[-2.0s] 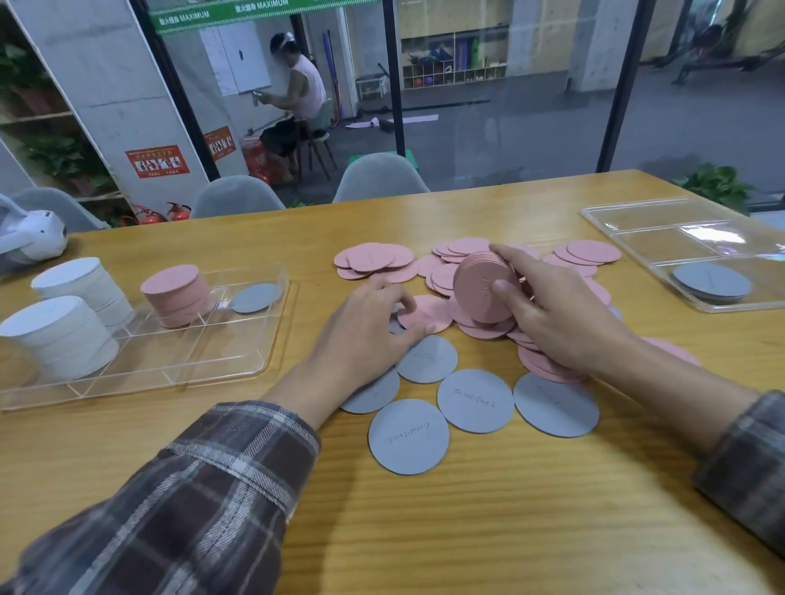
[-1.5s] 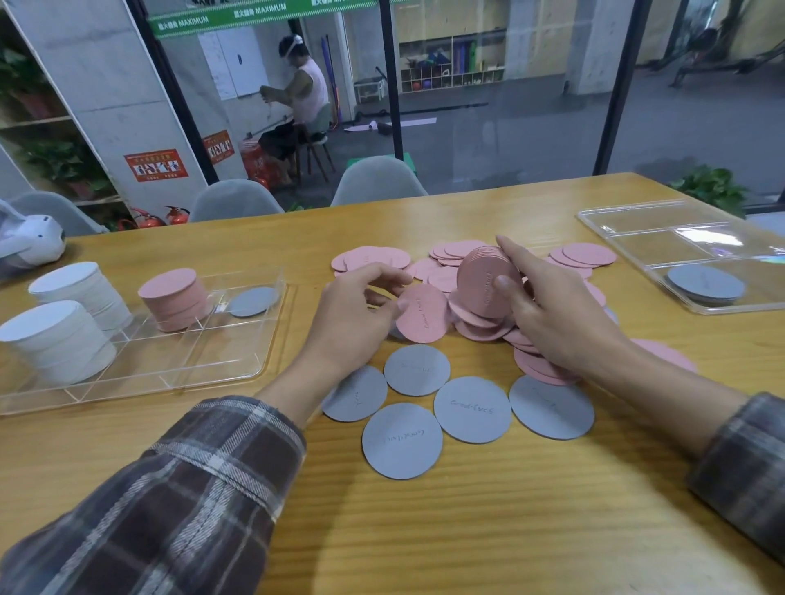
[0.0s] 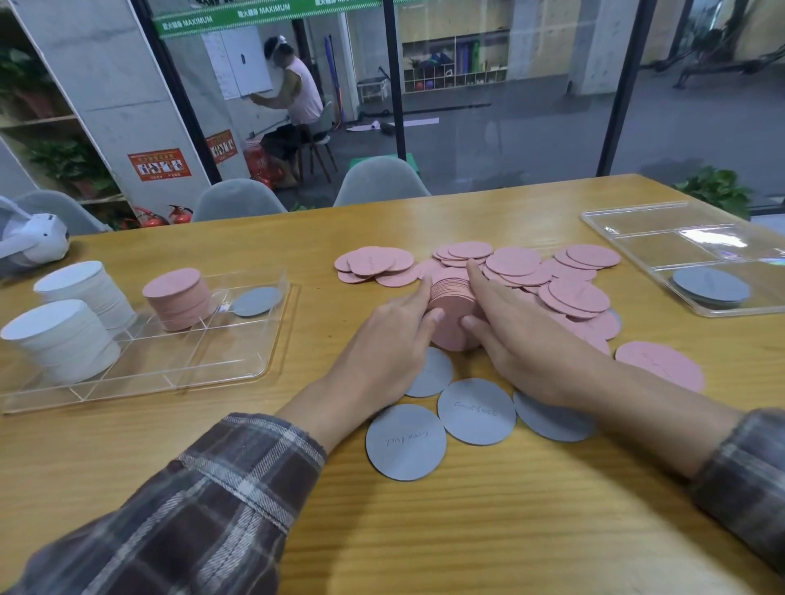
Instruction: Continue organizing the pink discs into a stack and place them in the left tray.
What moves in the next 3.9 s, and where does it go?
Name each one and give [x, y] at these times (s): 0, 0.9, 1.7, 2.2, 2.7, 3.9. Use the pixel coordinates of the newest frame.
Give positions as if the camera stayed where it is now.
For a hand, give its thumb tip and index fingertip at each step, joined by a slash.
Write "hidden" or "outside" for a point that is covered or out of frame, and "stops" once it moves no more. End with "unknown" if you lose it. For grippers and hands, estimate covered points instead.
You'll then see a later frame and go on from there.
stack of pink discs: [454, 312] [471, 285] [474, 286] [474, 289] [463, 298] [448, 307]
small pile of pink discs: [375, 264] [385, 259] [396, 285] [407, 319] [406, 327] [381, 324]
pink disc: hidden hidden hidden hidden [401, 327] [439, 329]
left hand: [439, 307]/[430, 266] [416, 268]/[388, 240] [410, 299]/[403, 271] [431, 341]/[416, 298] [421, 351]/[404, 300] [422, 322]/[418, 297]
right hand: [466, 317]/[468, 258] [484, 287]/[478, 247] [488, 287]/[482, 251] [484, 289]/[479, 247] [476, 294]/[464, 248] [465, 301]/[436, 270]

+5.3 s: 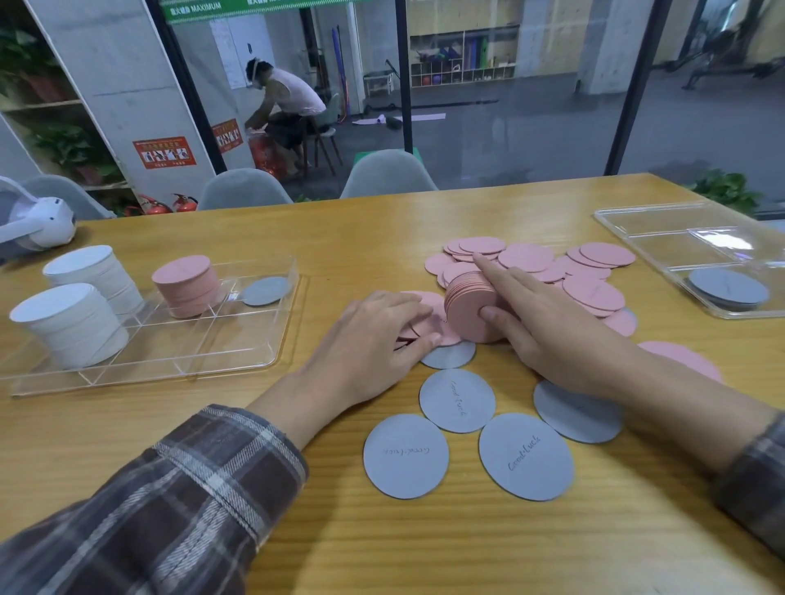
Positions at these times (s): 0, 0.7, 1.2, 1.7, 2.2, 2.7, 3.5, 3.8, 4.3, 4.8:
stack of pink discs: [473, 307] [487, 291] [473, 298] [459, 306] [461, 309] [470, 303] [482, 297] [470, 303] [460, 307] [461, 312]
small pile of pink discs: [423, 319] [402, 316] [402, 316] [402, 316] [402, 316] [413, 312] [394, 321] [394, 321] [394, 321] [404, 315]
pink disc: [423, 314] [436, 313] [448, 324] [453, 322] hidden hidden hidden hidden hidden hidden
pink disc: hidden hidden hidden hidden hidden [396, 314] [432, 317] [453, 318] hidden hidden
left hand: [437, 335]/[426, 315] [418, 316]/[417, 286] [435, 319]/[447, 283] [442, 308]/[441, 289] [438, 305]/[435, 272] [425, 321]/[402, 301] [417, 302]/[416, 278] [444, 311]/[434, 295] [447, 303]/[436, 272] [439, 315]/[438, 294]
right hand: [486, 309]/[473, 253] [496, 288]/[493, 239] [481, 301]/[468, 255] [474, 301]/[458, 257] [471, 318]/[465, 256] [477, 304]/[472, 261] [491, 295]/[486, 250] [481, 291]/[462, 259] [470, 312]/[467, 251] [473, 313]/[462, 267]

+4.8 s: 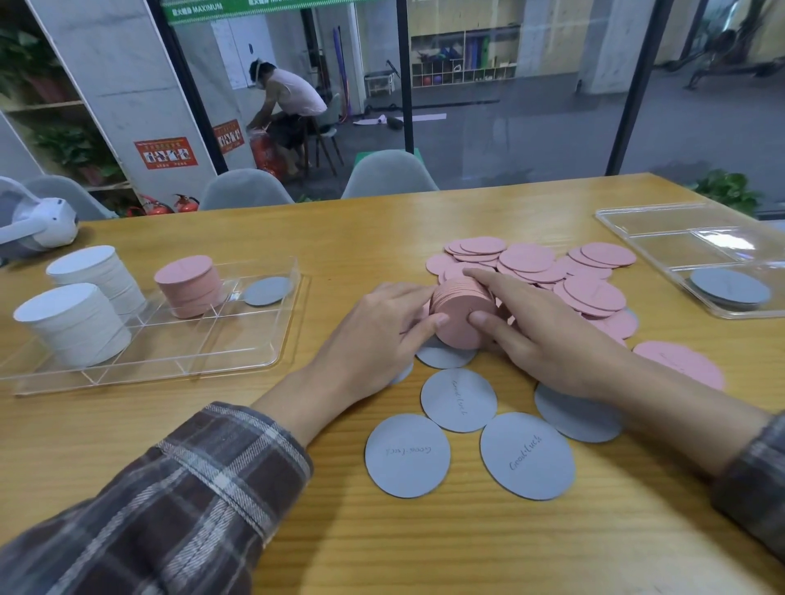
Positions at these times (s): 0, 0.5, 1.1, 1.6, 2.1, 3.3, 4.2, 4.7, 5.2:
stack of pink discs: [462, 312] [475, 302] [479, 300] [472, 303] [464, 308] [457, 310] [475, 303] [478, 300] [457, 308]
pink disc: hidden [390, 312] [408, 317] [439, 328] [462, 318] hidden hidden hidden hidden
pink disc: hidden hidden hidden hidden hidden [368, 320] [386, 314] [431, 310] [446, 318]
left hand: [441, 315]/[439, 295] [423, 327]/[398, 299] [416, 326]/[417, 302] [440, 327]/[423, 318] [445, 315]/[435, 297] [441, 321]/[427, 272] [413, 336]/[396, 288] [416, 310]/[432, 274] [435, 316]/[431, 269]
right hand: [474, 314]/[463, 268] [485, 298]/[477, 257] [491, 293]/[480, 253] [479, 300]/[467, 255] [483, 293]/[464, 256] [471, 320]/[469, 258] [481, 304]/[482, 251] [481, 305]/[477, 250] [461, 328]/[456, 259]

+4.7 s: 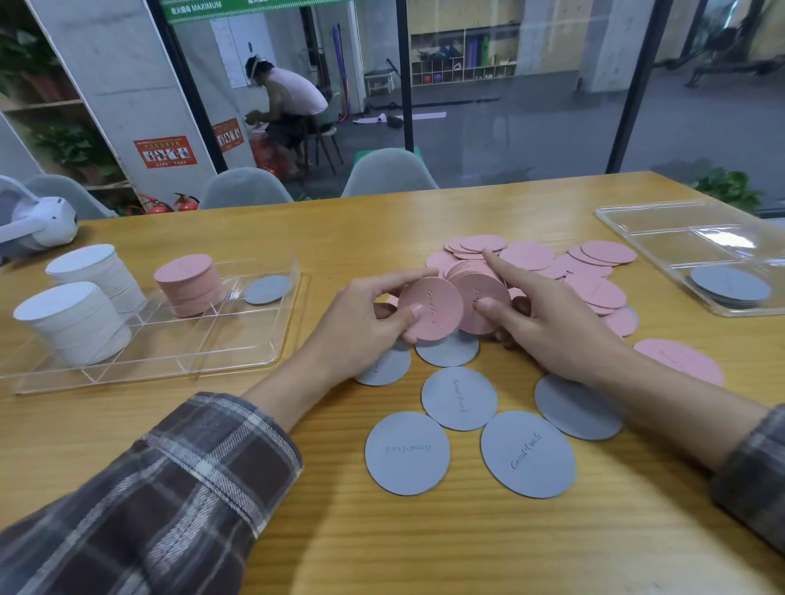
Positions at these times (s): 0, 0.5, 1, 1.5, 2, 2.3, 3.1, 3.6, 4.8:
stack of pink discs: [478, 298] [457, 306] [460, 306] [472, 294] [471, 297] [477, 294] [474, 290] [462, 309] [477, 299]
small pile of pink discs: [390, 304] [390, 304] [390, 304] [414, 307] [415, 307] [414, 312] [409, 307] stops
pink disc: [430, 308] [445, 316] hidden hidden hidden hidden hidden hidden hidden
pink disc: hidden hidden hidden [414, 304] [415, 304] [416, 309] [453, 328] [459, 322] hidden
left hand: [416, 307]/[432, 272] [435, 314]/[431, 267] [434, 303]/[432, 266] [425, 316]/[419, 293] [425, 319]/[406, 314] [418, 328]/[411, 299] [434, 321]/[429, 285] [443, 312]/[438, 289] [430, 328]/[410, 313]
right hand: [481, 302]/[477, 248] [460, 326]/[456, 257] [467, 314]/[465, 254] [485, 299]/[484, 246] [486, 295]/[484, 248] [490, 288]/[491, 247] [487, 290]/[482, 246] [472, 300]/[463, 256] [488, 292]/[486, 262]

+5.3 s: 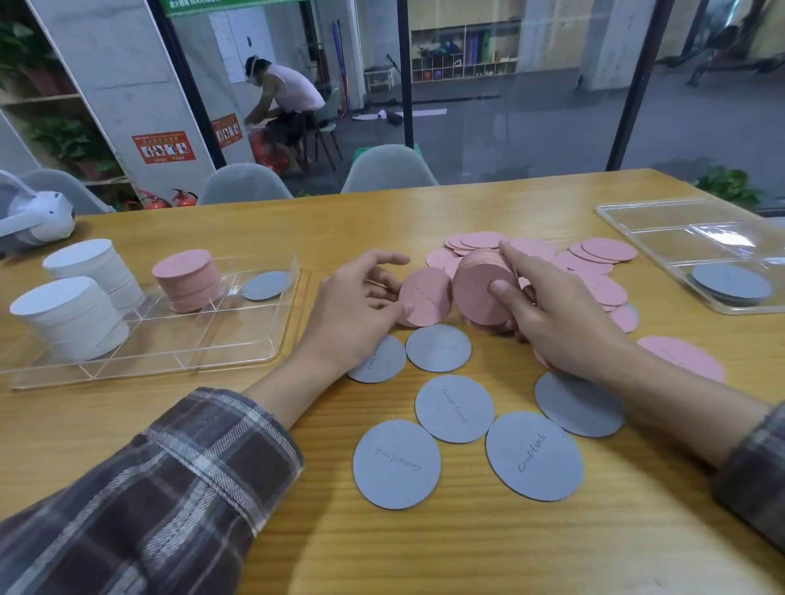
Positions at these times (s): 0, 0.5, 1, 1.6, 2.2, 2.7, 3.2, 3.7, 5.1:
stack of pink discs: [483, 290] [475, 289] [460, 304] [471, 299] [484, 291] [466, 298] [460, 306] [461, 302] [478, 288]
pink disc: [426, 297] [443, 310] [455, 317] hidden hidden hidden hidden hidden hidden
pink disc: hidden hidden hidden [415, 307] [429, 292] [449, 312] [459, 314] hidden hidden
pink disc: hidden hidden hidden hidden hidden [408, 300] [408, 300] hidden [441, 309]
left hand: [407, 308]/[407, 268] [428, 302]/[430, 283] [448, 305]/[438, 291] [429, 318]/[419, 307] [422, 302]/[404, 275] [439, 308]/[440, 278] [448, 305]/[444, 276] [439, 304]/[435, 263] [426, 302]/[423, 285]
right hand: [495, 283]/[496, 240] [484, 287]/[477, 238] [468, 296]/[456, 248] [481, 296]/[471, 239] [490, 282]/[485, 238] [479, 289]/[460, 247] [469, 309]/[457, 249] [471, 303]/[478, 247] [486, 283]/[486, 235]

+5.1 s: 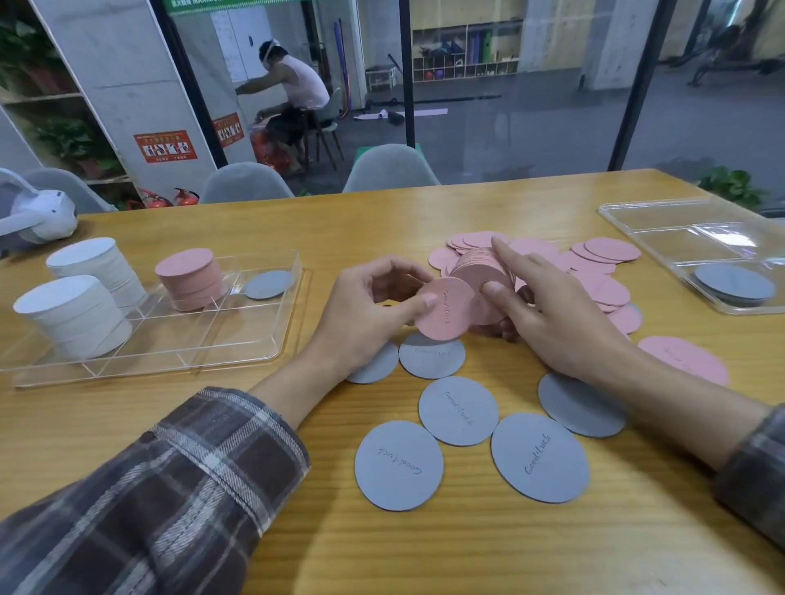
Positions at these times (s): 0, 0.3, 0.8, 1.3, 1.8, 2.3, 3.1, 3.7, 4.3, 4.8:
stack of pink discs: [481, 287] [464, 300] [464, 303] [457, 298] [457, 302] [456, 303] [453, 299] [329, 277] [170, 288] [157, 312]
pink disc: [444, 308] [461, 311] hidden hidden hidden hidden hidden hidden hidden hidden
left hand: [429, 301]/[426, 284] [449, 306]/[431, 295] [449, 295]/[434, 282] [451, 307]/[430, 252] [440, 303]/[426, 250] [441, 305]/[425, 256] [428, 298]/[426, 275] [309, 266]/[308, 267] [139, 287]/[148, 284] [117, 311]/[135, 319]
right hand: [489, 282]/[490, 235] [484, 284]/[468, 247] [468, 309]/[465, 246] [467, 311]/[473, 249] [470, 305]/[470, 250] [478, 314]/[473, 259] [475, 299]/[463, 268] [349, 268]/[336, 269] [189, 277]/[185, 267] [173, 292]/[189, 306]

